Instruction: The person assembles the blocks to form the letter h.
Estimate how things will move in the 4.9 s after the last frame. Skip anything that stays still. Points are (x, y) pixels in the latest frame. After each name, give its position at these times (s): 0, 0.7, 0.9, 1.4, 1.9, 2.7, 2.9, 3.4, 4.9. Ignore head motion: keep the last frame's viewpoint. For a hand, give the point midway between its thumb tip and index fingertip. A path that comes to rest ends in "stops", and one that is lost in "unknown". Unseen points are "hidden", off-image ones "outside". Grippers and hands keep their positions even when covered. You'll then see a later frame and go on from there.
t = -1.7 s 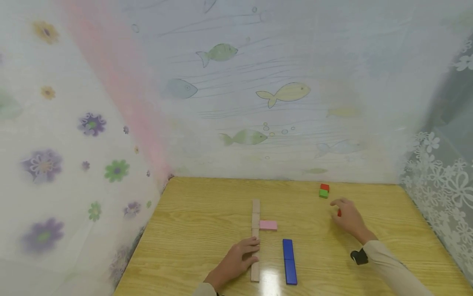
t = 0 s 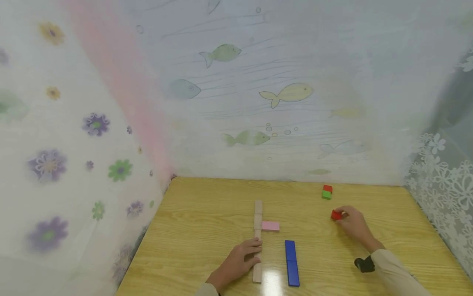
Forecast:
red square block: (336, 215) (320, 211) (317, 211) (310, 212) (301, 216) (289, 223) (287, 224) (285, 225) (284, 228)
right hand: (334, 216) (319, 211) (315, 211) (308, 213) (299, 217) (288, 224) (286, 225) (283, 226) (289, 219)

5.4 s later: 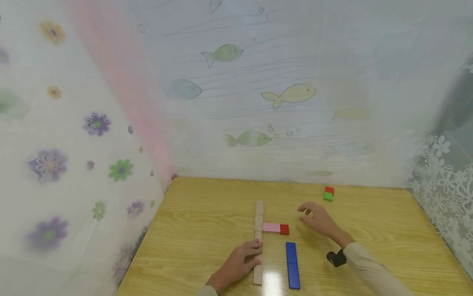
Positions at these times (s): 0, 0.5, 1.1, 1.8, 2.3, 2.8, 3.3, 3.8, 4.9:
red square block: (330, 190) (330, 190) hidden hidden (336, 198) (336, 206) (334, 209) (330, 211) (308, 216)
right hand: (296, 214) (305, 205) (318, 193) (324, 193) (332, 200) (336, 208) (331, 210) (327, 211) (305, 217)

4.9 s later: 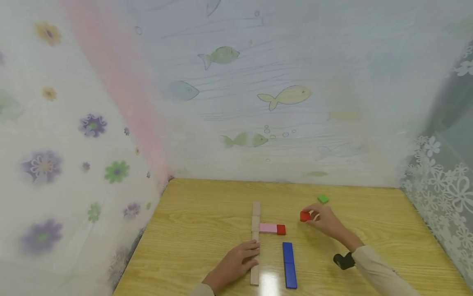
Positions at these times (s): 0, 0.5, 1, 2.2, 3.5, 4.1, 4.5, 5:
red square block: (305, 216) (297, 223) (290, 229) stops
right hand: (302, 217) (293, 225) (288, 230) (290, 227) (309, 209) (319, 199) stops

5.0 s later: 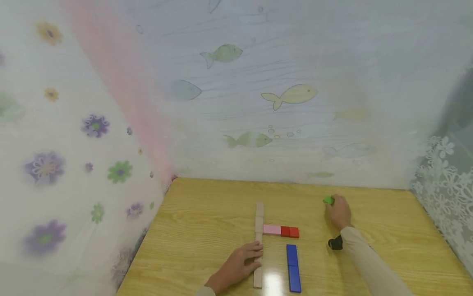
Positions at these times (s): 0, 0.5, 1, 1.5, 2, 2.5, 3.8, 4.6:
green square block: (328, 201) (329, 203) (327, 206) (319, 211) (310, 220) (299, 229) (291, 239) (291, 242)
right hand: (327, 201) (328, 203) (324, 206) (317, 211) (308, 220) (296, 230) (289, 240) (289, 244)

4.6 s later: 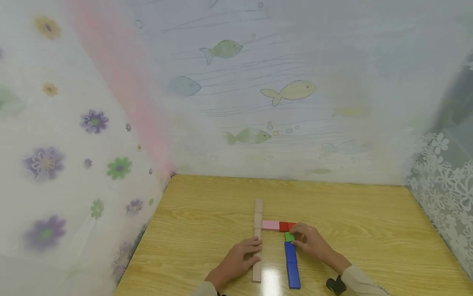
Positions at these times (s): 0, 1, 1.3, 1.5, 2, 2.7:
right hand: (288, 239) (282, 258) (283, 260) (285, 259) (287, 257) (284, 274)

